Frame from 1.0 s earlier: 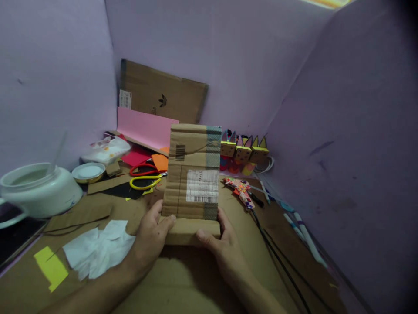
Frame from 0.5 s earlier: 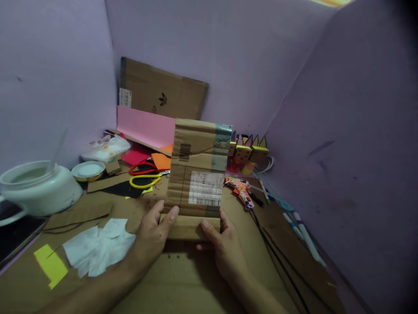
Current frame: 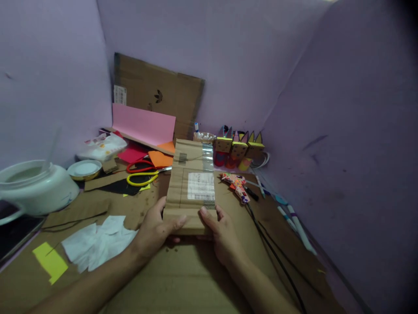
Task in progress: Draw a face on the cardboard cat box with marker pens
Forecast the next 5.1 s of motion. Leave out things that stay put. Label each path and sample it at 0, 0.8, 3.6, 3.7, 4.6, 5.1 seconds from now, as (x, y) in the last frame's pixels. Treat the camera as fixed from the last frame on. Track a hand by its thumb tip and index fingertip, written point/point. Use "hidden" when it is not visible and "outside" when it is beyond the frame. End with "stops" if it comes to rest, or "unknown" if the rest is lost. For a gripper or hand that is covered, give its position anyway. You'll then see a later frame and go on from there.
left hand: (189, 216)/(180, 203) (182, 209)/(175, 203) unknown
right hand: (200, 205)/(200, 204) (208, 200)/(195, 208) (198, 237)/(199, 200) (198, 236)/(199, 199) (209, 202)/(191, 212) (206, 206)/(197, 213)

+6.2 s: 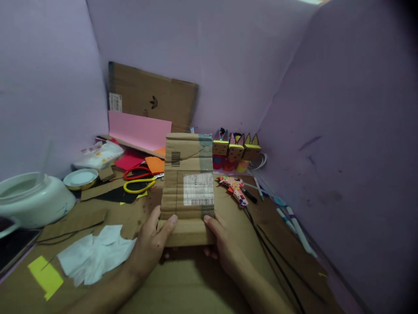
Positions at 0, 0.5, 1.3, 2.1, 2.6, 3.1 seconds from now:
corrugated cardboard strip with shipping label: (188, 189) (185, 192) (187, 190) (187, 188) (175, 193) (184, 196)
left hand: (176, 214)/(175, 208) (173, 213)/(173, 209) (174, 217)/(171, 215) unknown
right hand: (202, 216)/(198, 218) (200, 217)/(195, 222) (199, 220)/(197, 226) (198, 217)/(198, 228) (222, 200)/(206, 213) (208, 224)/(204, 215)

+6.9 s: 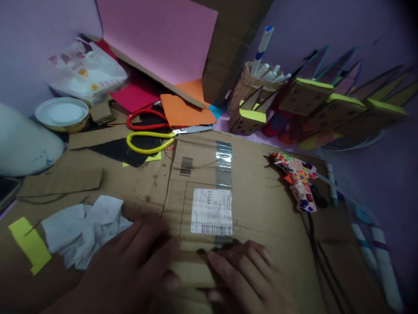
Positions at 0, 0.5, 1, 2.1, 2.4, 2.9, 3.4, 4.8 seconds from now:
corrugated cardboard strip with shipping label: (199, 216) (199, 198) (199, 192) (209, 223) (209, 213) (207, 198) (210, 189) (207, 202)
right hand: (212, 284)/(208, 256) (213, 255)/(205, 233) (216, 247)/(208, 219) (222, 294)/(217, 255) (219, 266)/(214, 231) (208, 243)/(205, 216) (212, 215)/(210, 214) (224, 178)/(227, 177)

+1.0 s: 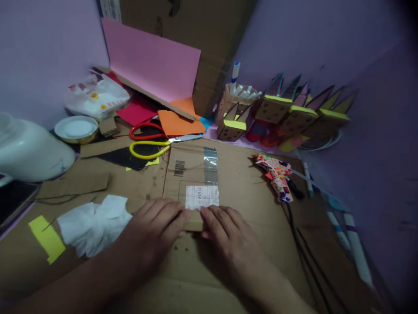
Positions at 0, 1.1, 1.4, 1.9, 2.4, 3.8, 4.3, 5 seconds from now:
corrugated cardboard strip with shipping label: (192, 188) (201, 213) (201, 206) (200, 194) (201, 185) (201, 199) (212, 226) (184, 290)
left hand: (176, 228)/(190, 217) (185, 237)/(190, 243) (195, 236)/(197, 234) (195, 223)/(195, 225) (198, 218)/(204, 215) (195, 182)/(195, 161) (197, 215)/(200, 192) (202, 215)/(193, 216)
right hand: (206, 231)/(201, 211) (212, 268)/(209, 239) (210, 248)/(206, 222) (202, 233)/(198, 210) (204, 207)/(203, 208) (214, 178)/(218, 177) (255, 203)/(232, 198) outside

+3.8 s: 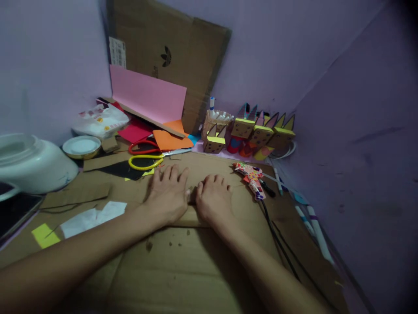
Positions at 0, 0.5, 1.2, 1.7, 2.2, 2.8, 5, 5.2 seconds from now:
corrugated cardboard strip with shipping label: (191, 202) (200, 219) (178, 273) (178, 248) (196, 214) (188, 213) (188, 198) (188, 201)
left hand: (185, 187)/(185, 170) (187, 210)/(190, 193) (192, 211)/(185, 214) (177, 166)/(171, 168) (184, 99)/(178, 100) (191, 129)/(187, 127) (163, 264)/(175, 273) (169, 266)/(183, 264)
right hand: (201, 183)/(205, 183) (230, 195)/(215, 195) outside/(188, 309) outside (199, 291)/(192, 294) (184, 298)/(179, 292) (205, 259)/(198, 261) (201, 262)/(197, 268)

